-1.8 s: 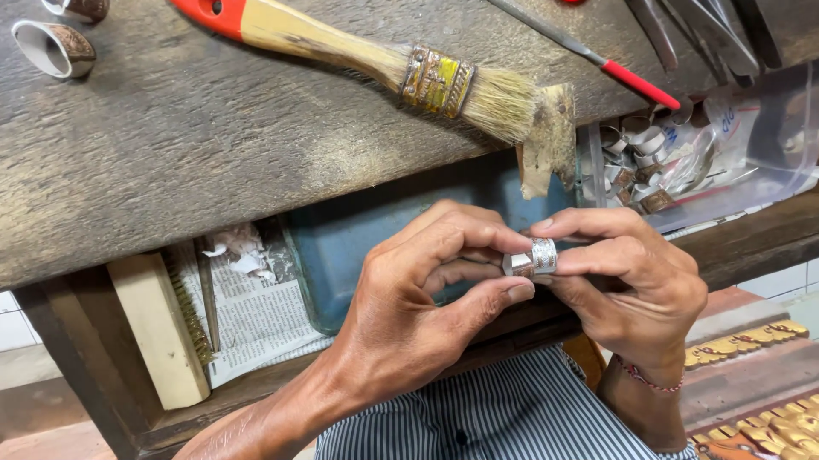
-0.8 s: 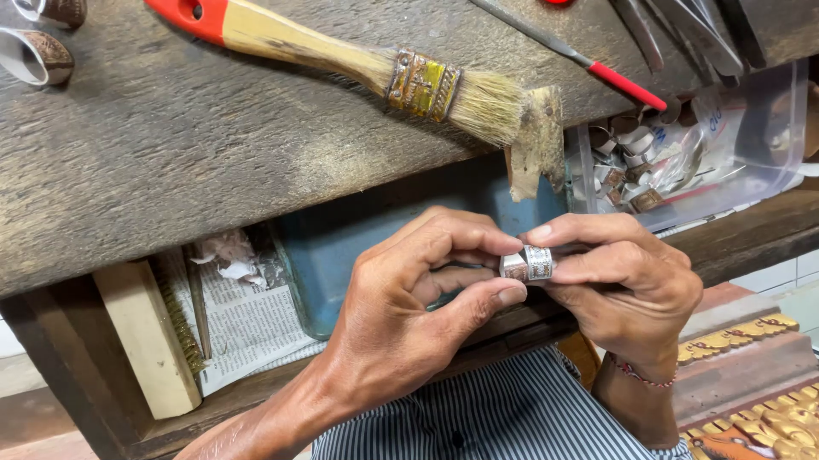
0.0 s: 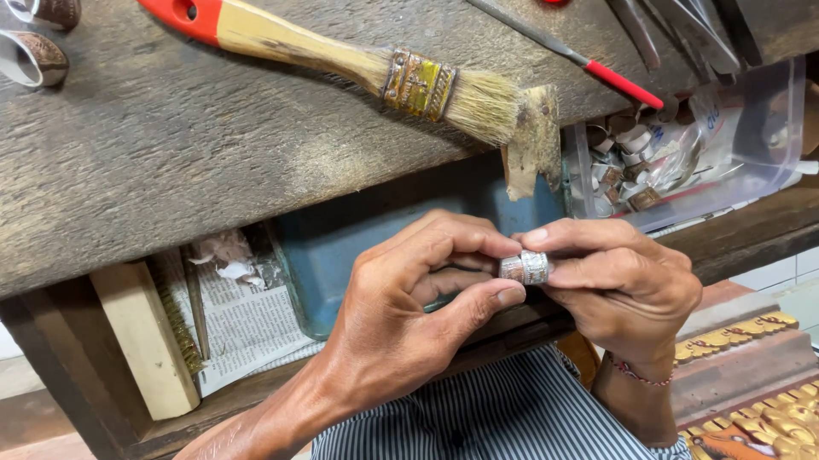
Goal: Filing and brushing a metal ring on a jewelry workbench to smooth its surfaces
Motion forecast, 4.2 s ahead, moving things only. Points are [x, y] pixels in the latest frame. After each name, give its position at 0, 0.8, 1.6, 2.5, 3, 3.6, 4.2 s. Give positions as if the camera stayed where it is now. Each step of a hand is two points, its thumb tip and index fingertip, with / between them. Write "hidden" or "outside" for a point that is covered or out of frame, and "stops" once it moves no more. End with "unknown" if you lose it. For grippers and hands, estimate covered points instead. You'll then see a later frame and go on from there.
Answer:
small tarnished metal ring: [511, 268] [516, 279] [519, 271] [513, 278] [500, 262] [407, 223] [327, 185]
wide patterned silver ring: [534, 268] [540, 271] [557, 248] hidden hidden hidden hidden
needle file with red handle: [557, 46] [557, 46] [557, 46] [557, 46] [562, 49] [712, 59] [477, 44]
left hand: [512, 294]/[513, 255] [520, 298]/[523, 266] [520, 296]/[525, 252] [518, 304]/[507, 262] [501, 295]/[488, 265] [420, 232]/[405, 209] [341, 188]/[324, 166]
right hand: [538, 278]/[553, 282] [541, 284]/[545, 281] [552, 261]/[566, 260] [771, 185]/[768, 179] [625, 84]/[623, 65] [772, 82]/[736, 24] [493, 21]/outside

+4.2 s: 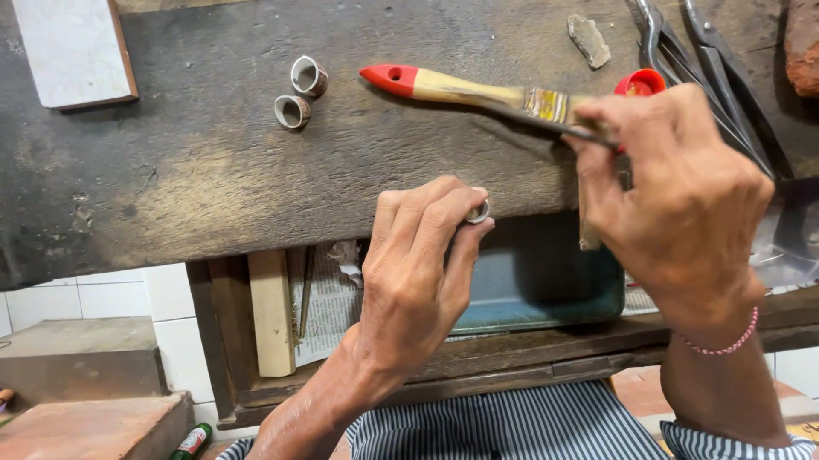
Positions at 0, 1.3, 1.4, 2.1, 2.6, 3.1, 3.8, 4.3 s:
small tarnished metal ring: [476, 211] [467, 200] [466, 200] [463, 198] [461, 202] [444, 191] [428, 197] [428, 201]
needle file with red handle: [573, 130] [513, 242] [510, 238] [516, 235] [501, 230] [495, 228] [502, 239] [478, 229]
left hand: [481, 214]/[481, 199] [469, 206]/[465, 189] [466, 202]/[459, 191] [458, 197]/[453, 186] [448, 193]/[448, 202] [449, 202]/[434, 185] [410, 197]/[420, 195] [417, 191]/[413, 201]
right hand: [593, 121]/[591, 99] [559, 278]/[524, 246] [550, 270]/[518, 244] [551, 271]/[524, 240] [547, 256]/[508, 232] [551, 254]/[501, 231] [538, 264]/[511, 242] [532, 252]/[487, 230]

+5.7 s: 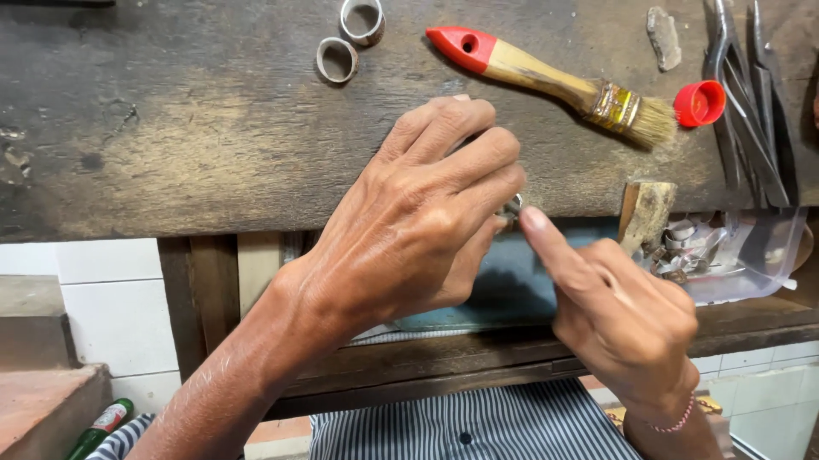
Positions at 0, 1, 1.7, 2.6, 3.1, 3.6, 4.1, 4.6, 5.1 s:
needle file with red handle: [518, 211] [526, 210] [530, 232] [533, 232] [585, 235] [558, 247] [530, 213] [521, 204] [550, 241]
left hand: [488, 202]/[495, 200] [486, 200]/[494, 202] [496, 195]/[499, 196] [494, 193]/[494, 198] [487, 227]/[504, 194] [507, 217]/[505, 190] [508, 201]/[498, 196] [498, 212]/[501, 194] [513, 193]/[510, 182]
right hand: [579, 246]/[533, 219] [596, 248]/[545, 219] [602, 262]/[546, 236] [611, 269]/[548, 236] [626, 260]/[597, 236] [613, 278]/[573, 252] [631, 242]/[551, 217] [615, 237]/[540, 211] [627, 262]/[569, 247]

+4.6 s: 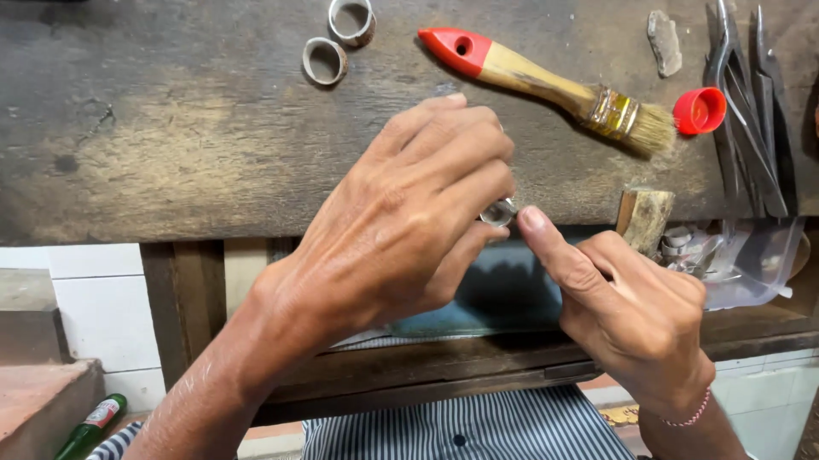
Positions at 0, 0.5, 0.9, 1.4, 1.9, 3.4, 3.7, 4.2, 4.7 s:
needle file with red handle: [514, 211] [544, 248] [540, 235] [515, 207] [574, 234] [541, 245] [511, 202] [515, 207] [530, 217]
left hand: [490, 220]/[493, 202] [505, 201]/[502, 190] [505, 207]/[496, 194] [491, 228]/[511, 194] [503, 220]/[493, 202] [494, 205]/[499, 181] [502, 199]/[497, 187] [499, 200]/[491, 190] [500, 207]/[487, 192]
right hand: [609, 245]/[534, 219] [621, 270]/[563, 255] [629, 264]/[560, 241] [566, 239]/[535, 214] [615, 259]/[584, 237] [615, 272]/[560, 247] [601, 227]/[527, 206] [615, 233]/[533, 210] [588, 244]/[550, 219]

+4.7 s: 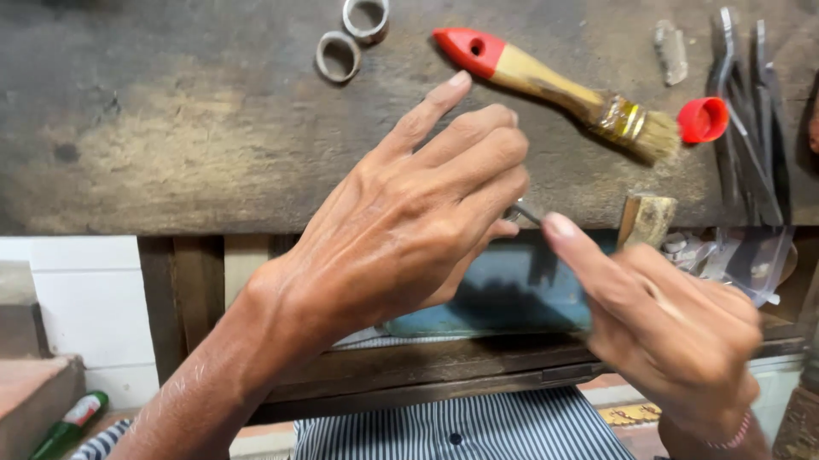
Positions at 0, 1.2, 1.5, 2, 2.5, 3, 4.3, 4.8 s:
needle file with red handle: [540, 221] [588, 230] [584, 231] [524, 205] [522, 199] [548, 208] [522, 203] [539, 224]
left hand: [511, 211]/[501, 196] [504, 226]/[527, 183] [515, 217]/[511, 196] [519, 200]/[520, 186] [508, 206]/[517, 186] [514, 209]/[517, 179] [501, 210]/[507, 182] [500, 223]/[508, 188]
right hand: [597, 250]/[560, 224] [660, 255]/[604, 232] [646, 254]/[600, 233] [613, 227]/[539, 202] [623, 227]/[541, 204] [616, 242]/[568, 208] [601, 237]/[541, 206] [634, 259]/[561, 221]

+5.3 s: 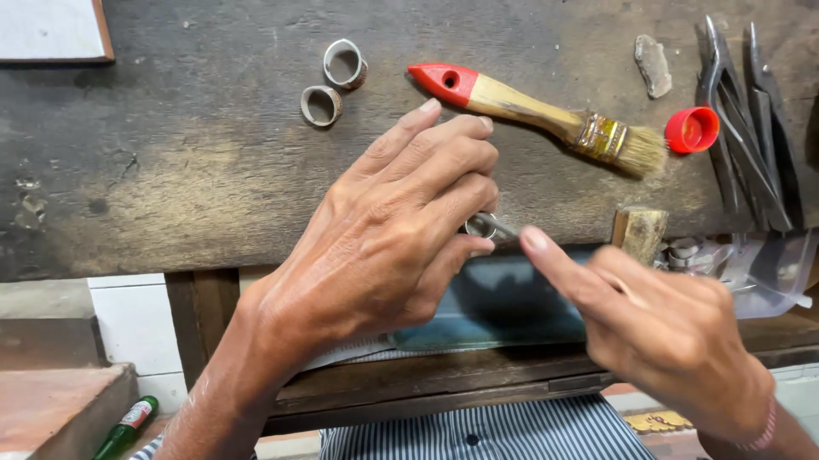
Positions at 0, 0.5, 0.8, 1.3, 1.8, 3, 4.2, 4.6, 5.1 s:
needle file with red handle: [517, 236] [515, 228] [513, 235] [494, 219] [496, 225] [571, 237] [511, 226] [522, 238] [510, 228]
left hand: [486, 235]/[486, 206] [493, 236]/[489, 211] [491, 237]/[487, 215] [483, 232]/[490, 210] [480, 235]/[487, 214] [513, 262]/[494, 198] [500, 239]/[499, 211] [498, 244]/[495, 219] [498, 234]/[500, 215]
right hand: [607, 265]/[533, 238] [598, 255]/[528, 227] [601, 264]/[529, 234] [557, 258]/[507, 219] [551, 270]/[510, 227] [631, 265]/[587, 242] [589, 248]/[525, 228] [586, 261]/[540, 238] [576, 246]/[523, 229]

